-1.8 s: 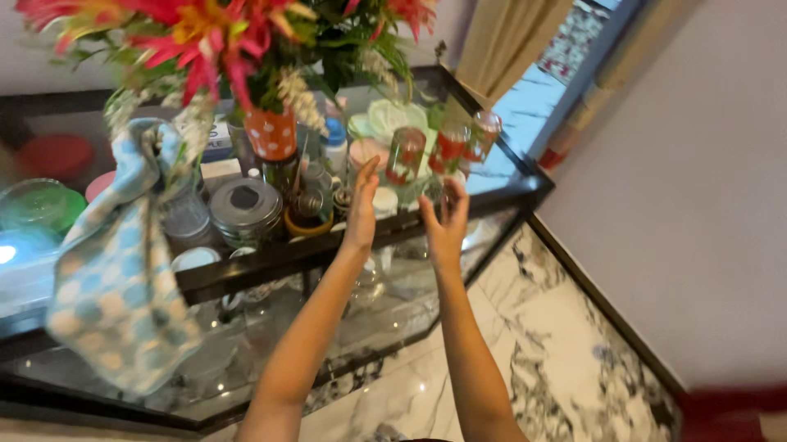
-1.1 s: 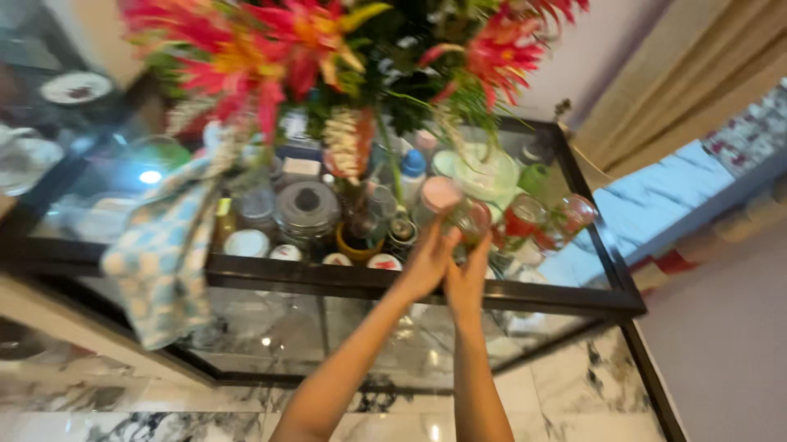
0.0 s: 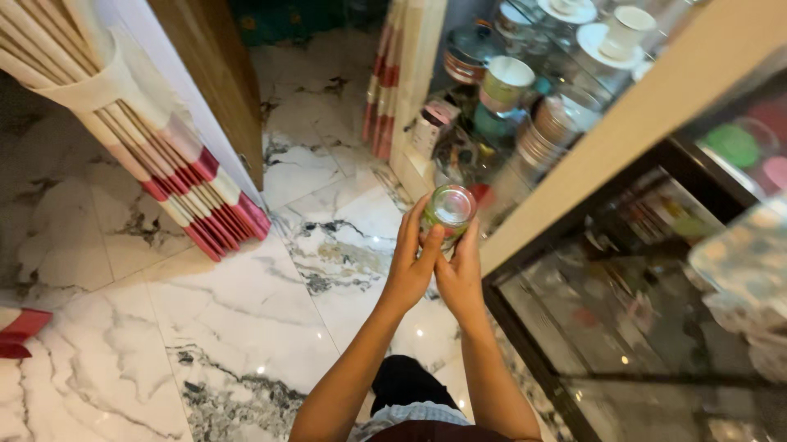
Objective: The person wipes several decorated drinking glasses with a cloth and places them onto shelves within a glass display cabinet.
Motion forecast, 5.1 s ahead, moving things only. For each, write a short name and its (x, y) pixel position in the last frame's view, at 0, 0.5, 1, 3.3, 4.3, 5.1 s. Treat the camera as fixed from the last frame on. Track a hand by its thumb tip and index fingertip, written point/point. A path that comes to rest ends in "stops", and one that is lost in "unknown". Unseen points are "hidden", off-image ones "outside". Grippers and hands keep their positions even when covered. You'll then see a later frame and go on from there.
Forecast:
drinking glass with red flowers and green leaves: (449, 212) (389, 70) outside hidden hidden hidden
left hand: (440, 228)/(429, 196) (381, 80)/(380, 65) outside outside (463, 168)/(486, 202) outside
right hand: (432, 238)/(455, 203) (378, 98)/(398, 63) outside outside (476, 183)/(491, 178) outside

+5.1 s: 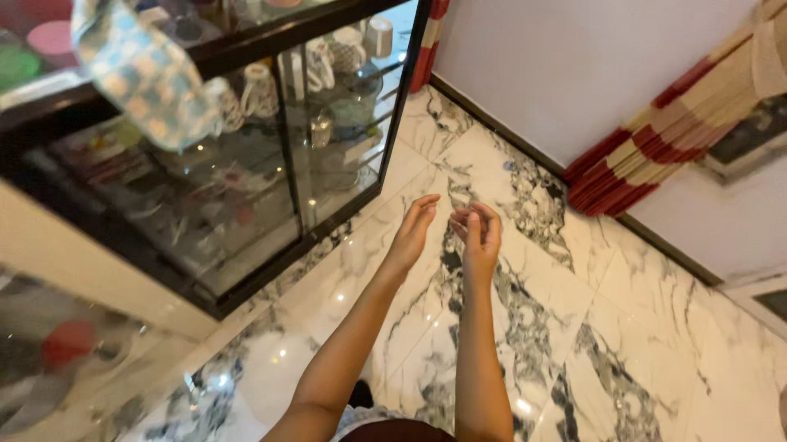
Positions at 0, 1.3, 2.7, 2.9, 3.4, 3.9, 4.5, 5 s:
left hand: (430, 212)/(439, 200) outside outside outside outside outside outside outside
right hand: (476, 216)/(474, 205) outside outside outside outside unknown

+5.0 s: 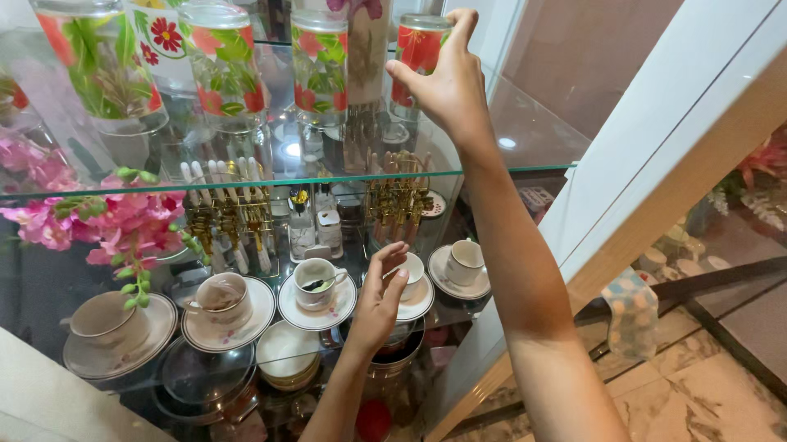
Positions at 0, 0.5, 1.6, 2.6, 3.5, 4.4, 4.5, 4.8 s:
drinking glass with red flowers and green leaves: (417, 61) (437, 65) hidden hidden hidden hidden hidden hidden
drinking glass with red flowers and green leaves: outside outside outside outside outside (770, 180) (784, 182) outside
left hand: (404, 273)/(402, 247) (411, 278)/(410, 253) outside outside outside (740, 264)/(727, 253) (732, 272)/(718, 260) (741, 309)/(727, 296)
right hand: (393, 65)/(451, 21) (414, 71)/(471, 27) outside outside outside (721, 185)/(748, 174) (736, 188)/(755, 176) (764, 220)/(763, 203)

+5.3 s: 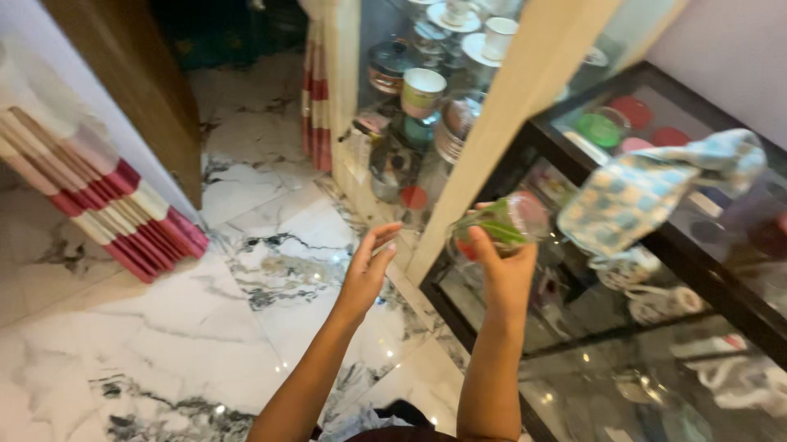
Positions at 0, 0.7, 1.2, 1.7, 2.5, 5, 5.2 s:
drinking glass with red flowers and green leaves: (502, 226) (282, 100) (331, 21) outside outside hidden outside
left hand: (391, 250)/(397, 230) (260, 130)/(265, 117) (300, 52)/(312, 45) (383, 5)/(397, 1) outside outside outside
right hand: (477, 230)/(508, 202) (269, 122)/(290, 96) (330, 39)/(345, 36) outside outside unknown

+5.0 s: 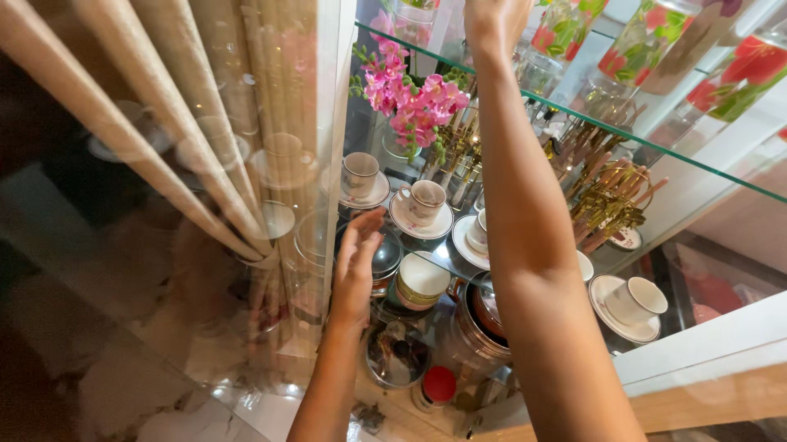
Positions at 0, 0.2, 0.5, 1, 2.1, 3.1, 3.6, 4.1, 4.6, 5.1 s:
drinking glass with red flowers and green leaves: hidden (518, 29) (546, 215) outside outside outside outside outside stops
left hand: (374, 236)/(380, 215) (386, 244)/(394, 224) (415, 302)/(423, 280) outside outside outside outside outside outside outside

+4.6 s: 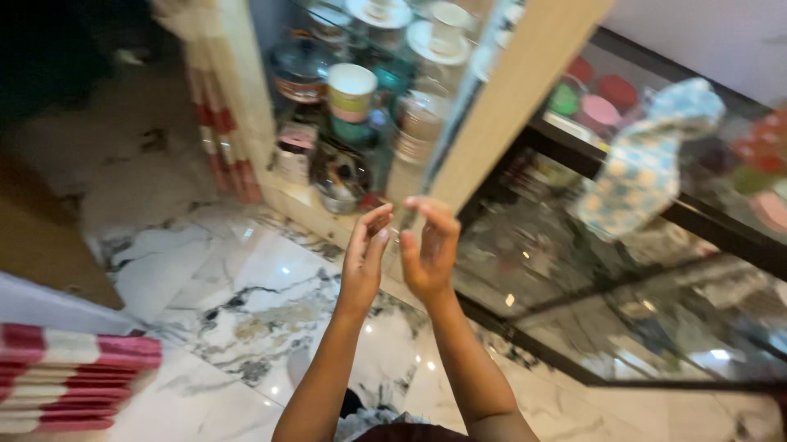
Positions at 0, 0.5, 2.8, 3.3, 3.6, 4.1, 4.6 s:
drinking glass with red flowers and green leaves: hidden hidden hidden (266, 19) (280, 156) (484, 327) (666, 418)
left hand: (384, 233)/(388, 210) (185, 178)/(193, 158) (235, 6)/outside (249, 111)/(264, 104) (269, 173)/(287, 164) (410, 261)/(421, 249) (590, 336)/(601, 327)
right hand: (403, 232)/(423, 207) (223, 134)/(236, 111) outside (245, 23)/outside (254, 164)/(302, 136) (450, 319)/(516, 314) (634, 400)/(704, 414)

